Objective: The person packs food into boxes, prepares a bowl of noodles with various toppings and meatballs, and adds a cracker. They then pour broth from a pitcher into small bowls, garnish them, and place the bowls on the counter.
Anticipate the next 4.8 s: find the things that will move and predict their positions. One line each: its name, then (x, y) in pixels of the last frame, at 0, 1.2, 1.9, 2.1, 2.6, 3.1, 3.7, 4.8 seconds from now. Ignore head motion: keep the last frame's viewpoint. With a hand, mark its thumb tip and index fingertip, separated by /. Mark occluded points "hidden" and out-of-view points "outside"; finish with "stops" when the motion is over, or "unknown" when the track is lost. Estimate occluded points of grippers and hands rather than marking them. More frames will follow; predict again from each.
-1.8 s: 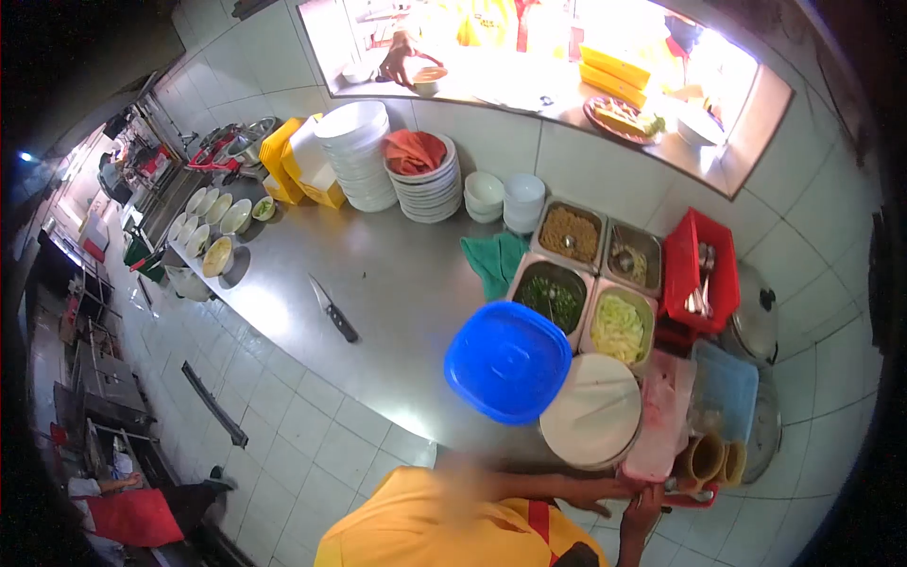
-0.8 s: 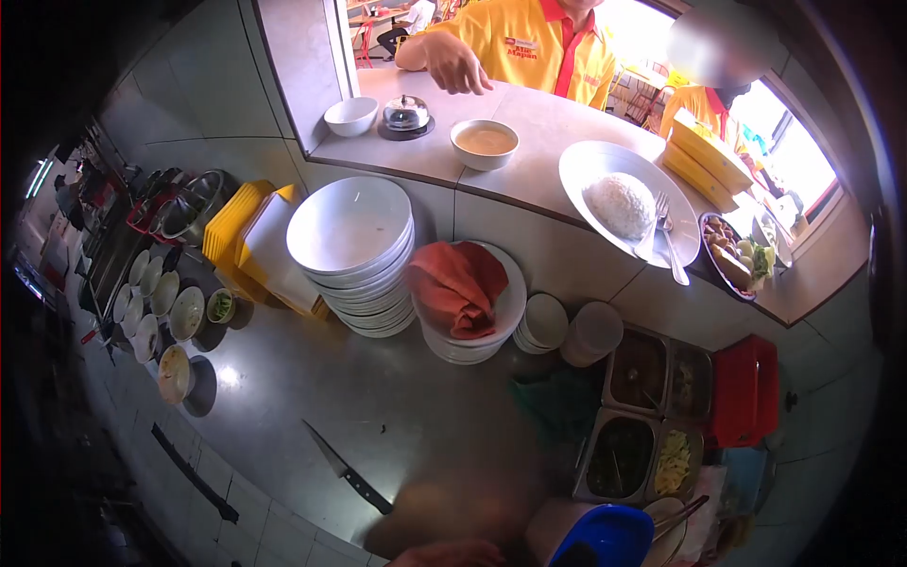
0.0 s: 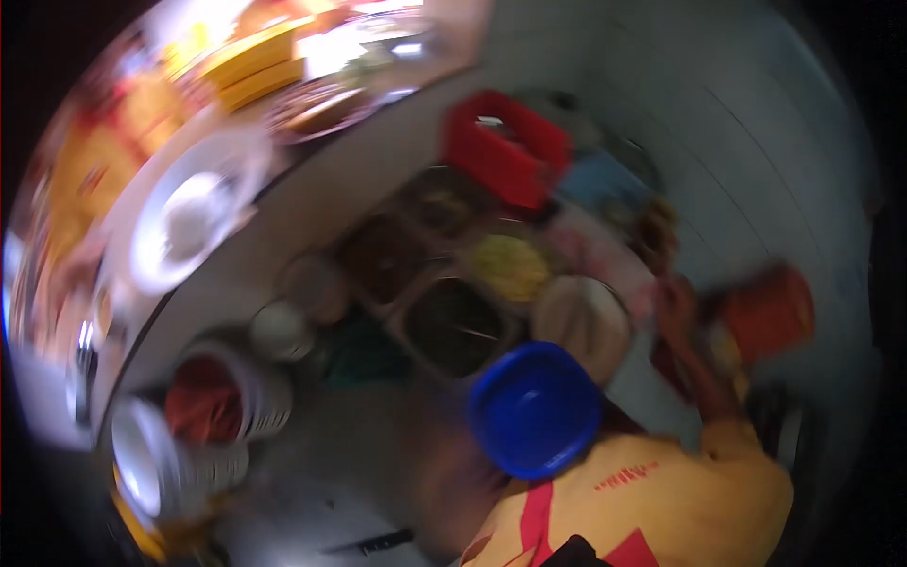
brownish-orange plastic pitcher of dark broth: (655, 244) (662, 242) (659, 229) (676, 233) (666, 230) (654, 235) (652, 234) (651, 226)
left hand: (454, 494)/(467, 472) (457, 480)/(478, 456) (465, 488)/(482, 463) (456, 496)/(475, 470) (467, 488)/(478, 463) (451, 481)/(477, 459) (457, 481)/(490, 466) (453, 484)/(489, 470)
right hand: (662, 286)/(662, 280) (685, 237)/(683, 248) (682, 236)/(686, 229) (703, 233)/(694, 242) (688, 249)/(687, 246) (679, 239)/(675, 251) (672, 238)/(664, 248) (651, 253)/(660, 236)

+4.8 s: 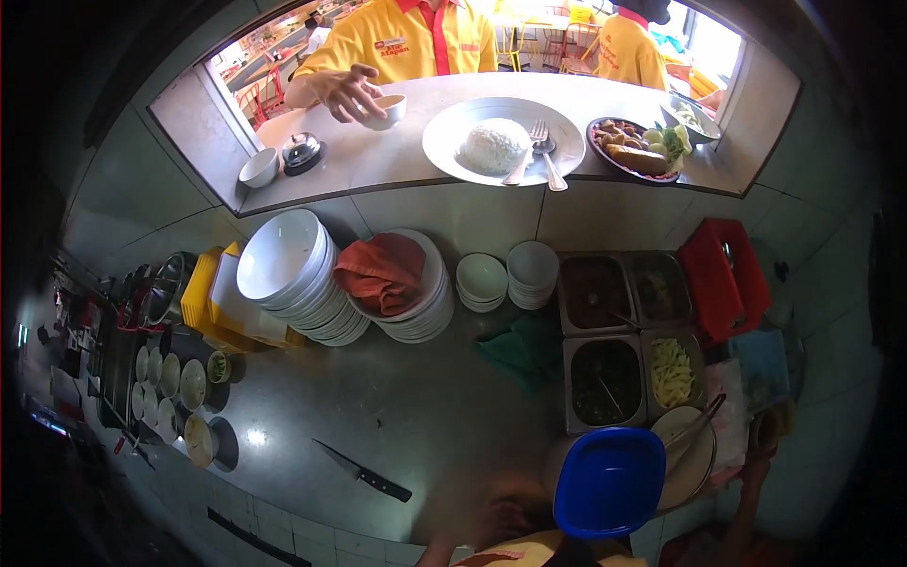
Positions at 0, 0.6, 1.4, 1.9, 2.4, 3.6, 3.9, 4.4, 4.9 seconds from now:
yellow plastic pitcher of light broth: (787, 418) (787, 418) (787, 418) (787, 418) (779, 420) (769, 410) (706, 402) (689, 404) (692, 408)
small white bowl: (531, 264) (531, 264) (531, 264) (531, 264) (531, 264) (621, 361) (628, 385) (617, 391) (617, 393)
left hand: (487, 497)/(521, 509) (487, 498)/(514, 501) (560, 524)/(548, 529) (541, 558)/(524, 566) (488, 542)/(481, 551) (612, 394)/(628, 296) (623, 426)/(640, 310) (618, 431)/(626, 315) (617, 435)/(620, 315)
right hand: (753, 450)/(768, 441) (789, 451)/(781, 454) (781, 452)/(773, 459) (790, 442)/(791, 436) (785, 435)/(779, 432) (795, 440)/(788, 429) (751, 411)/(743, 418) (735, 404)/(746, 408) (740, 406)/(747, 409)

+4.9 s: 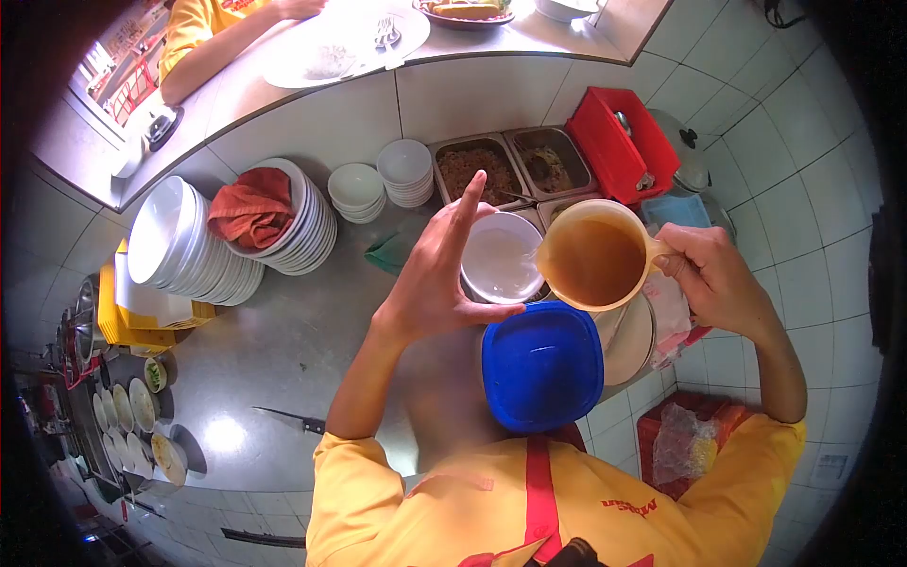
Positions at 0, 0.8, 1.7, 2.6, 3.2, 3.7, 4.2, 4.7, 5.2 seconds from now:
yellow plastic pitcher of light broth: (595, 257) (597, 259) (788, 285) (726, 288) stops
small white bowl: (502, 258) (500, 260) (478, 261) (466, 257) (458, 273) (471, 261) (474, 258) (475, 259) (373, 225)
pinch of chopped green onion: hidden hidden hidden hidden hidden (528, 218) (528, 237) (504, 230) hidden
left hand: (521, 308)/(480, 170) (519, 308)/(474, 170) (537, 311)/(461, 179) (511, 293)/(416, 175) (490, 305)/(408, 203) (501, 293)/(426, 193) (504, 293)/(433, 191) (505, 293)/(432, 189) (407, 266)/(292, 156)
right hand: (661, 254)/(671, 258) (661, 259)/(668, 265) (803, 307)/(796, 310) (737, 301)/(739, 299) (502, 277)/(498, 271) (535, 223)/(532, 214) (534, 230)/(532, 227) (524, 236)/(522, 224) (572, 243)/(572, 238)

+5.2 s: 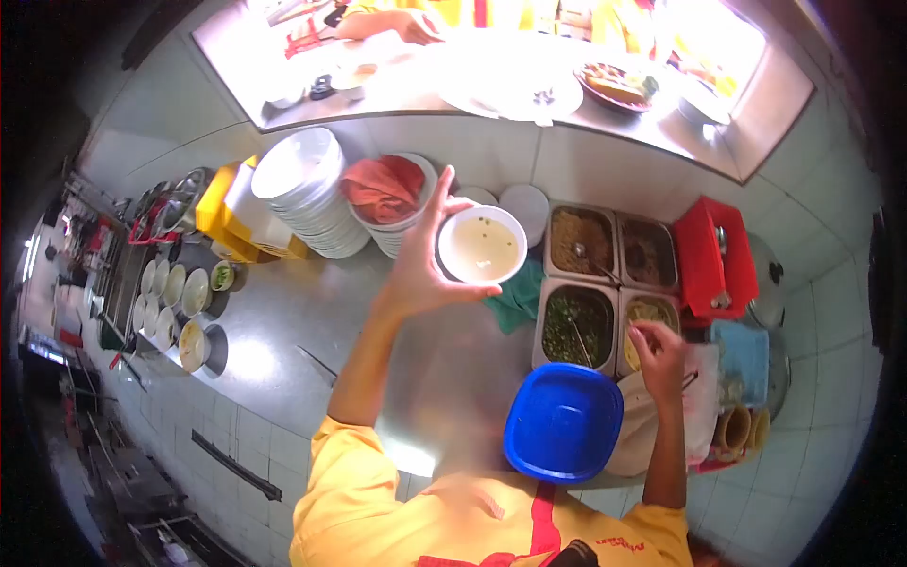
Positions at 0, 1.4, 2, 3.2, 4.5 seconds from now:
small white bowl: (482, 245) (415, 80) (424, 82) hidden hidden
small white bowl of orange-brown broth: (356, 78) (356, 78) (355, 82) (284, 421) (195, 512)
left hand: (497, 286)/(444, 163) (436, 84)/(377, 46) (374, 80)/(336, 52) (308, 443)/(244, 367) (195, 524)/(162, 495)
right hand: (634, 329)/(637, 324) (640, 370)/(643, 374) (648, 376)/(652, 381) (562, 486)/(566, 484) (190, 503)/(193, 497)

